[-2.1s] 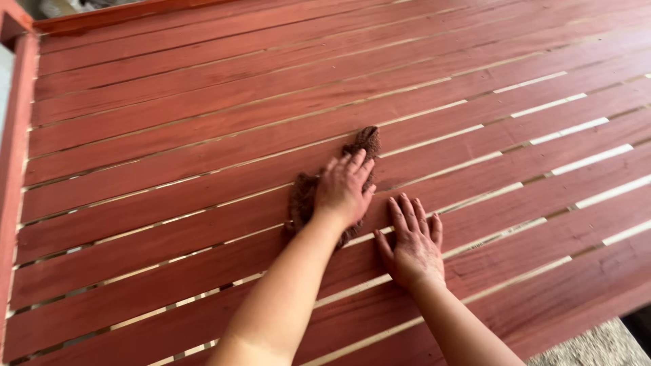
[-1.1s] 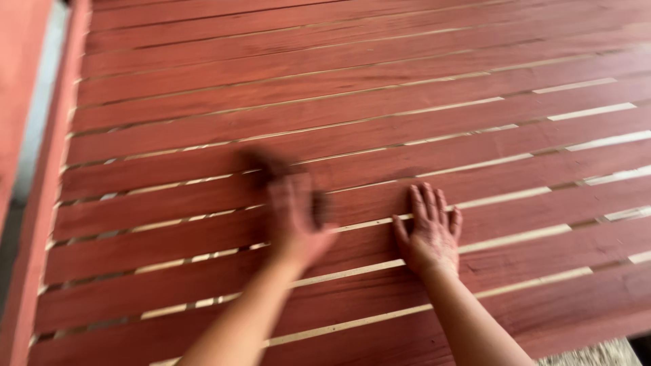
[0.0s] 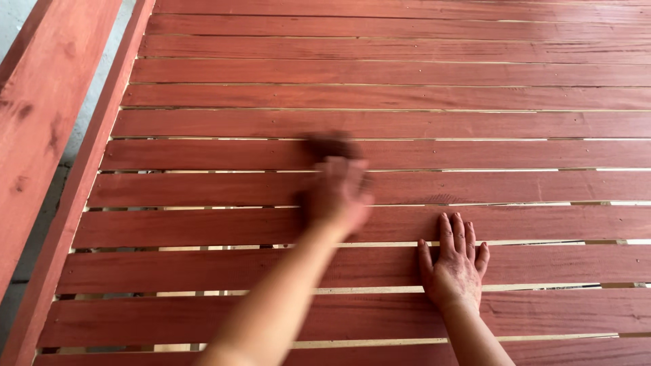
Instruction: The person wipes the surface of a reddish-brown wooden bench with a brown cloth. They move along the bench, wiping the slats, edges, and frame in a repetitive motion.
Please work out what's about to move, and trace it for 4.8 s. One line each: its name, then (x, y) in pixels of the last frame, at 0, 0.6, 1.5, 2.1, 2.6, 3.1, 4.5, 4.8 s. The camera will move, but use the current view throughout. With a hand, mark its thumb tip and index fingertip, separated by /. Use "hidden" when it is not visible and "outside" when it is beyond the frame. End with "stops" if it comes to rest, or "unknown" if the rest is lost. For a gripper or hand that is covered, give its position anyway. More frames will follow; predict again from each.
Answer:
brown cloth: (331, 178) (239, 201) (244, 230) (224, 279) (485, 281) (92, 287) (554, 296) (385, 244)
left hand: (371, 185)/(364, 163) (244, 214)/(240, 181) (246, 260)/(250, 222) (257, 297)/(254, 256) (479, 309)/(495, 270) (105, 306)/(105, 270) (571, 345)/(584, 313) (398, 279)/(394, 234)
right hand: (420, 242)/(446, 214) (419, 241)/(446, 214) (424, 241)/(445, 213) (454, 252)/(475, 223) (515, 286)/(539, 268) (418, 254)/(452, 231) outside (529, 234)/(538, 211)

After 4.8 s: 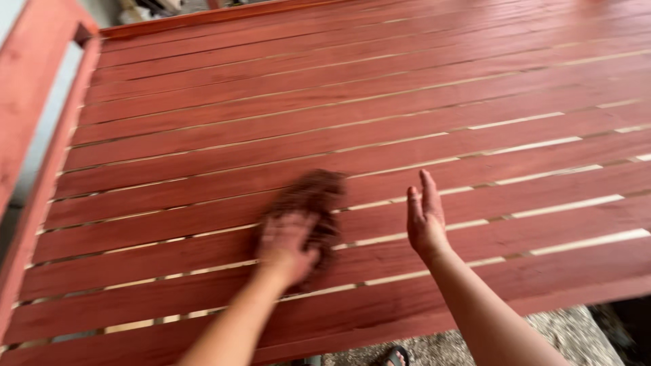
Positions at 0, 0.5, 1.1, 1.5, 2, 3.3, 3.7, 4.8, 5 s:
brown cloth: (303, 222) (138, 209) (291, 154) (174, 170) (249, 137) (204, 119) (243, 113) (206, 151) (211, 141)
left hand: (318, 250)/(312, 212) (146, 200)/(117, 192) (317, 178)/(320, 151) (172, 171)/(164, 151) (298, 158)/(293, 140) (252, 119)/(243, 105) (229, 110)/(230, 100) (220, 152)/(201, 111) (215, 150)/(212, 125)
right hand: (412, 190)/(423, 170) (316, 182)/(328, 157) (323, 187)/(331, 160) stops

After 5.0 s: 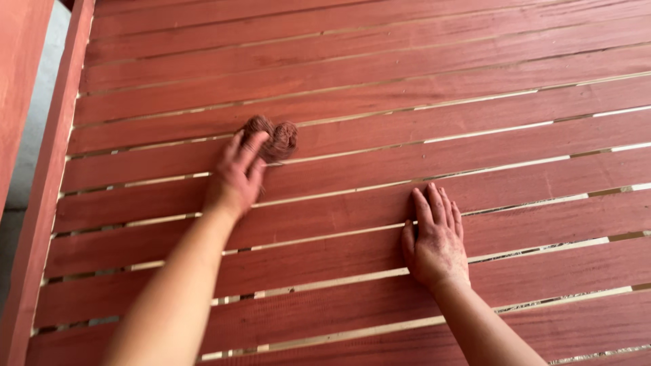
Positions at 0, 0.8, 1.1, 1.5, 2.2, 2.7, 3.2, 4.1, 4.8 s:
brown cloth: (259, 150) (321, 113) (426, 113) (150, 155) (398, 102) (519, 106) (206, 178) (364, 184) (260, 226)
left hand: (263, 161)/(261, 130) (348, 121)/(337, 96) (419, 135)/(430, 109) (164, 160)/(154, 145) (403, 100)/(403, 90) (510, 127)/(515, 105) (228, 189)/(212, 178) (363, 186)/(368, 177) (288, 208)/(261, 192)
right hand: (407, 221)/(418, 187) (407, 223)/(418, 189) (409, 224)/(420, 190) (406, 222)/(418, 189) (508, 215)/(538, 172) (536, 206)/(564, 177) (539, 204)/(562, 177) (548, 200)/(563, 173) (546, 200)/(559, 173)

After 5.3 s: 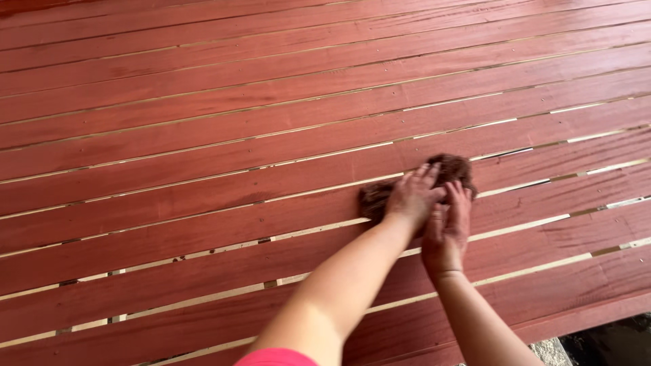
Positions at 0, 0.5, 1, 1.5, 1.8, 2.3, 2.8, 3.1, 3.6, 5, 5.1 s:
brown cloth: (422, 188) (305, 211) (123, 294) (300, 260) (456, 221) (351, 245) (130, 337) (266, 321) (453, 256) (413, 274) (440, 266)
left hand: (441, 192)/(439, 167) (312, 231)/(319, 210) (122, 321)/(130, 287) (326, 298)/(318, 257) (493, 255)/(492, 225) (370, 272)/(363, 249) (141, 365)/(154, 332) (279, 365)/(268, 349) (486, 302)/(503, 281) (417, 313)/(424, 286) (447, 305)/(452, 278)
right hand: (437, 204)/(449, 182) (396, 218)/(409, 195) (367, 233)/(381, 210) (438, 218)/(448, 196) (508, 224)/(504, 204) (438, 218)/(440, 198) (426, 254)/(433, 233) (477, 265)/(487, 243) (500, 294)/(528, 260) (534, 333)/(557, 312) (546, 325)/(567, 306)

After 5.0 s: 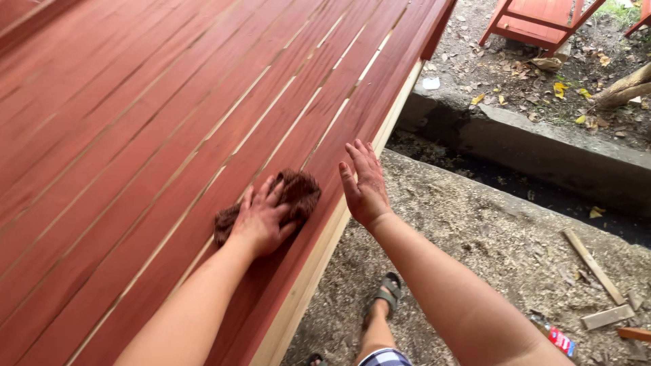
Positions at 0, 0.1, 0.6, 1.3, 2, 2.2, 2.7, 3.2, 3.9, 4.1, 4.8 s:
brown cloth: (273, 205) (286, 184) (335, 112) (373, 60) (232, 193) (261, 151) (329, 50) (158, 240) (270, 52) (253, 82) (226, 93)
left hand: (296, 226)/(290, 207) (310, 203)/(303, 185) (362, 124)/(352, 109) (396, 65)/(388, 59) (253, 205)/(242, 177) (291, 158)/(277, 129) (346, 56)/(341, 35) (185, 231)/(161, 233) (291, 47)/(279, 31) (273, 85)/(260, 70) (259, 83)/(237, 70)
right hand: (342, 166)/(349, 144) (348, 156)/(354, 136) (387, 105)/(390, 89) (395, 84)/(408, 55) (356, 81)/(356, 59) (356, 83)/(357, 59) (359, 86)/(360, 60) (315, 72)/(319, 48) (298, 86)/(300, 57) stops

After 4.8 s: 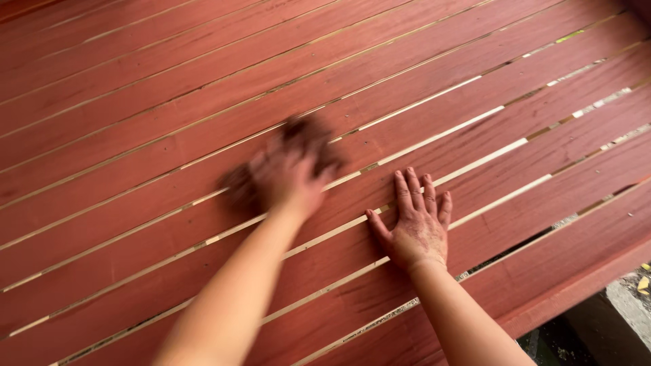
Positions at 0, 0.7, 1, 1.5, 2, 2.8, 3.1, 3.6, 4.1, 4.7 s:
brown cloth: (285, 165) (132, 214) (104, 203) (358, 78) (192, 246) (487, 111) (546, 81) (428, 190) (430, 237) (614, 151)
left hand: (331, 171)/(317, 139) (160, 213)/(156, 193) (140, 182)/(118, 175) (380, 101)/(385, 82) (205, 278)/(221, 249) (499, 141)/(522, 116) (561, 110)/(573, 91) (413, 220)/(416, 212) (430, 279)/(433, 265) (617, 189)/(630, 177)
right hand: (367, 211)/(400, 170) (369, 210)/(402, 169) (367, 211)/(401, 169) (365, 216)/(399, 174) (363, 212)/(396, 172) (576, 188)/(606, 160) (603, 200)/(625, 174) (601, 194)/(615, 179) (617, 190)/(626, 183) (627, 198)/outside

